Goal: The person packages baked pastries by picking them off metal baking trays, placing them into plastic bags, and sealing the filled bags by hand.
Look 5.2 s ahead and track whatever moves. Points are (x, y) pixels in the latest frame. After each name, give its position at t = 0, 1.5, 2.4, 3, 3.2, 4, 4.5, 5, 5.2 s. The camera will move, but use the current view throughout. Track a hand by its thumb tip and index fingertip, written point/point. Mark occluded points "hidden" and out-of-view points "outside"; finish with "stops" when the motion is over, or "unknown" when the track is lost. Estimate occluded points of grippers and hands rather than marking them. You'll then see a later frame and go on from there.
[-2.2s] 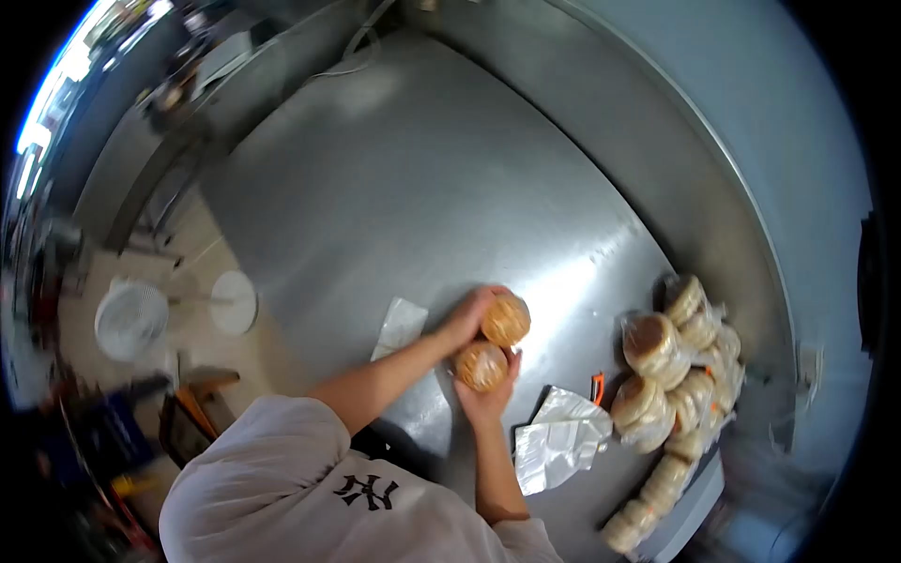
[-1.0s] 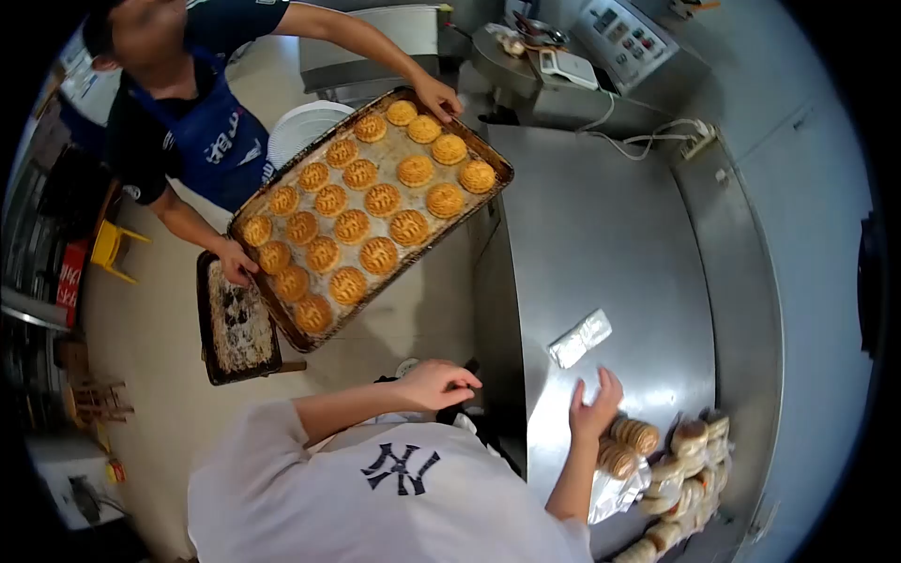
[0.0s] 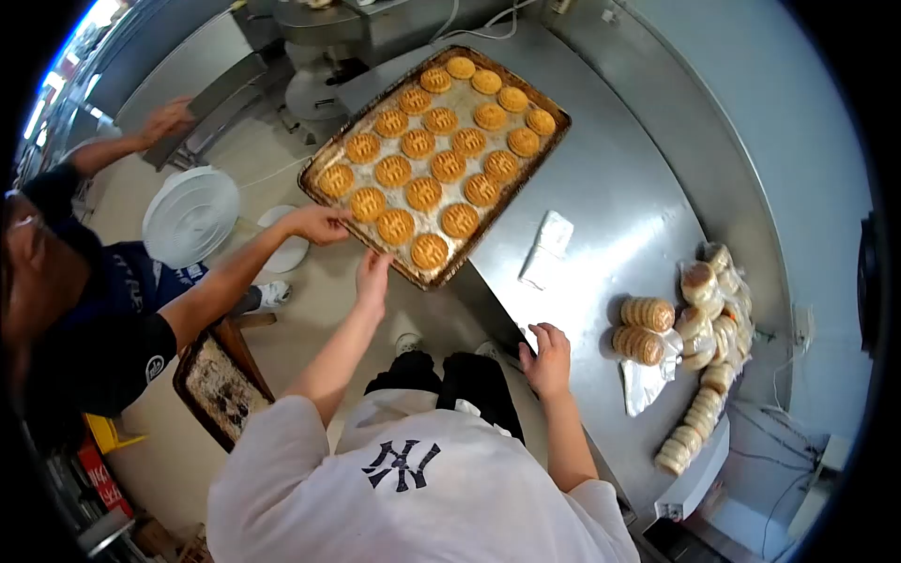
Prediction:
metal baking tray of pastries: (434, 166) (495, 120) (468, 117) stops
pile of clear plastic bags: (649, 374) (650, 275) (584, 242) (591, 247) (584, 236) stops
clear plastic bag: hidden hidden hidden (596, 259) (588, 270) (441, 154) (394, 172) (381, 164) (384, 150)
white pedestal fan: (191, 215) (191, 215) (191, 215) (191, 215) (191, 215) (191, 215) (205, 220) (206, 229) (201, 221)
left hand: (392, 252)/(379, 244) (492, 195)/(488, 183) (552, 256)/(549, 252) (615, 229)/(614, 246) (633, 246)/(626, 254) (402, 174)/(406, 182) (165, 221)/(151, 209) (168, 229)/(156, 218) (162, 218)/(151, 208)
right hand: (526, 345)/(533, 329) (683, 285)/(686, 285) (579, 251)/(583, 254) (576, 272)/(577, 277) (608, 277)/(604, 284) (471, 170)/(461, 175) (414, 170)/(410, 176) (385, 163)/(382, 168) (391, 153)/(379, 158)

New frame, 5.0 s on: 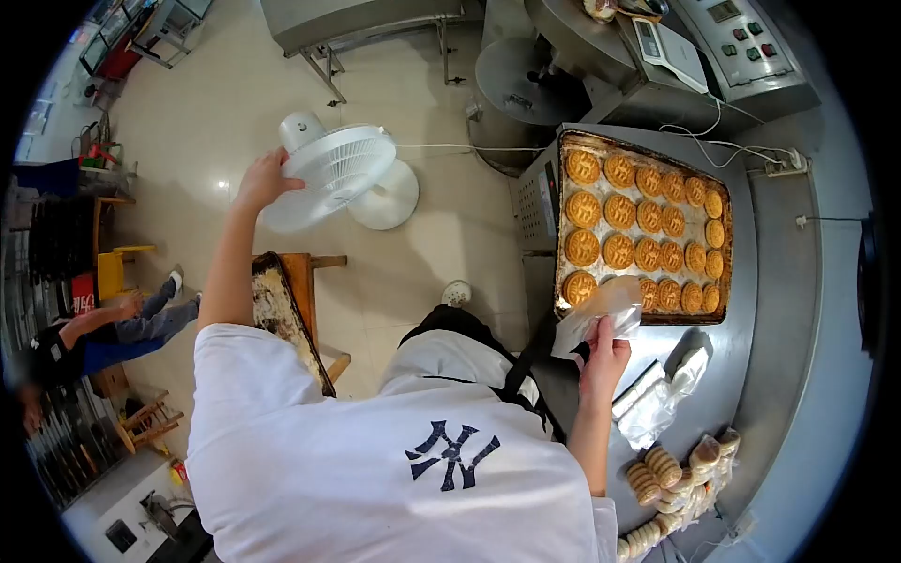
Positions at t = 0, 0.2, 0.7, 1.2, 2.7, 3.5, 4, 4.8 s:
clear plastic bag: (601, 314) (614, 307) (622, 304) (643, 345) (735, 331) (638, 325) (666, 322) (680, 319)
round golden pastry: (711, 297) (711, 297) (711, 297) (711, 297) (711, 297) (716, 293) (698, 291) (720, 254)
round golden pastry: (691, 297) (691, 297) (691, 297) (691, 297) (691, 297) (691, 297) (686, 297) (712, 259)
left hand: (299, 187)/(285, 161) (295, 166)/(281, 142) (592, 288)/(605, 287) (648, 327)/(646, 322) (700, 301)/(704, 296) (624, 289)/(623, 298) (659, 284)/(659, 293) (671, 281)/(671, 290)
right hand: (606, 319)/(598, 316) (619, 317)/(605, 311) (638, 303)/(627, 300) (667, 356)/(659, 357) (752, 387)/(756, 392) (710, 299)/(729, 289) (697, 298)/(709, 292) (726, 254)/(723, 266)

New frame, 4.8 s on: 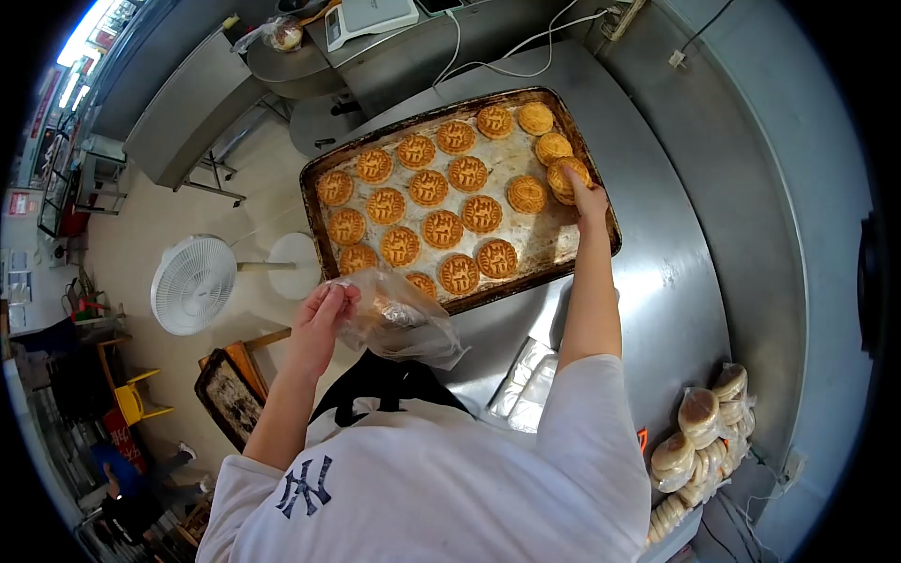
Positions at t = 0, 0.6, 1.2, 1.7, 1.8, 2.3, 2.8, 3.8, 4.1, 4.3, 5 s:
clear plastic bag: (398, 318) (394, 319) (380, 312) (381, 316) (368, 339) (360, 283) (363, 291) (454, 398) (480, 428) stops
round golden pastry: (567, 173) (542, 184) (413, 340) (390, 345) (385, 346) (345, 292) (354, 298) (441, 401) (460, 423) (442, 417) hidden
round golden pastry: (565, 184) (554, 180) (417, 323) (395, 330) (390, 331) (362, 280) (369, 289) (455, 400) (476, 425) (457, 414) hidden
round golden pastry: (567, 193) (565, 176) (422, 306) (403, 291) (399, 287) (378, 270) (384, 282) (471, 395) (491, 420) (470, 407) hidden
round golden pastry: (527, 194) (527, 194) (527, 194) (527, 194) (527, 194) (524, 184) (547, 136) (522, 350) (504, 427) (487, 411) hidden
round golden pastry: (553, 148) (553, 148) (553, 148) (553, 148) (553, 148) (553, 148) (543, 150) (525, 317) (513, 376) (504, 414) hidden
left hand: (335, 287)/(352, 293) (345, 273)/(362, 278) (385, 364)/(396, 368) (358, 343)/(373, 337) (320, 325)/(337, 320) (281, 321)/(296, 317) (278, 320)/(292, 318) (470, 449)/(477, 453) (440, 419)/(452, 420) (423, 428)/(436, 427) (474, 443)/(474, 429)
right hand: (565, 169)/(587, 184) (538, 184)/(579, 167) (409, 354)/(396, 298) (394, 327)/(415, 283) (389, 315)/(401, 299) (518, 203)/(534, 163) (537, 138)/(567, 133) (456, 416)/(465, 408) (528, 425)/(546, 424) (523, 431)/(528, 429) (493, 421)/(488, 414)

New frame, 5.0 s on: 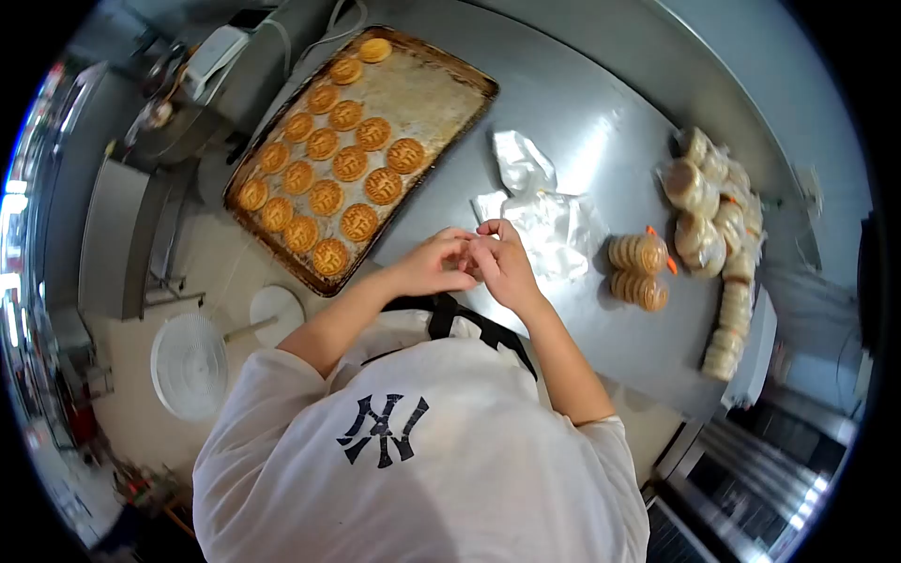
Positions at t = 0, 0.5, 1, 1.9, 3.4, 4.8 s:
left hand: (471, 282)/(463, 269) (455, 266)/(452, 263) (449, 263)/(441, 264) (441, 273)/(452, 267) (467, 262)/(459, 252) (467, 253)/(464, 241)
right hand: (473, 248)/(469, 252) (464, 257)/(467, 230) (452, 252)/(458, 247) (469, 233)/(473, 233) (470, 259)/(472, 260) (468, 264)/(469, 257)

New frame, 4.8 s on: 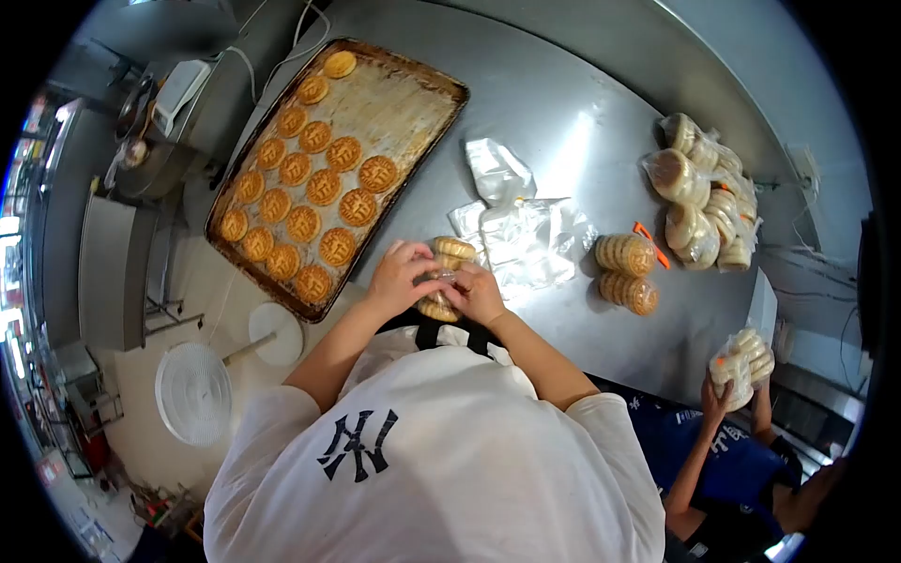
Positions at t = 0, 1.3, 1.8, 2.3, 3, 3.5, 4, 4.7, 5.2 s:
clear plastic bag: (446, 279) (445, 286) (448, 272) (448, 264) (447, 260) (450, 258) (449, 248) (535, 254) (690, 284)
left hand: (440, 277)/(436, 265) (452, 293)/(450, 290) (444, 276)/(440, 266) (445, 264)/(434, 237) (440, 262)/(436, 259) (443, 260)/(439, 249) (437, 270)/(433, 266) (515, 235)/(513, 229) (540, 290)/(548, 251)
right hand: (444, 285)/(445, 278) (456, 299)/(464, 295) (450, 279)/(453, 272) (454, 268)/(458, 263) (453, 265)/(451, 261) (455, 261)/(453, 255) (453, 249)/(447, 230) (516, 282)/(556, 244) (673, 277)/(706, 290)

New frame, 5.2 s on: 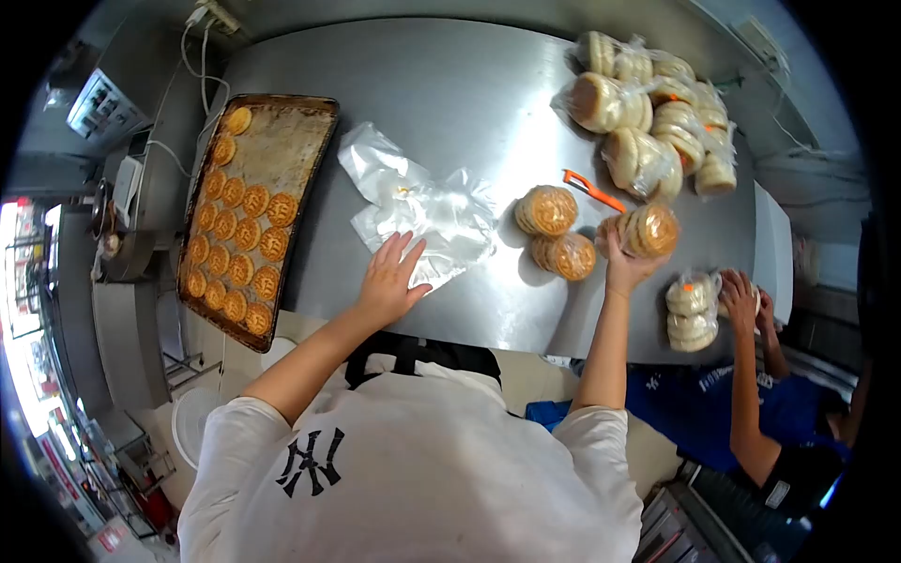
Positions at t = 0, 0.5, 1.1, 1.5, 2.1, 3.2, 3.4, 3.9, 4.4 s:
clear plastic bag: (641, 231) (612, 238) (618, 236) (618, 236) (618, 236) (618, 236) (618, 236) hidden hidden
clear plastic bag: hidden hidden (445, 222) (441, 230) (391, 394) (217, 403) (212, 409) (200, 435) (175, 415)
left hand: (429, 287)/(422, 243) (423, 250)/(424, 245) (396, 282)/(396, 279) (415, 294)/(422, 267) (369, 391)/(375, 306) (223, 407)/(230, 408) (213, 426)/(206, 419) (196, 443)/(190, 435) (174, 442)/(175, 443)
right hand: (611, 228)/(666, 234) (586, 251)/(632, 244) (455, 217)/(480, 226) (454, 230)/(456, 230) (354, 351)/(364, 347) (225, 415)/(232, 417) (217, 418)/(224, 420) (192, 432)/(201, 429) (176, 374)/(176, 366)

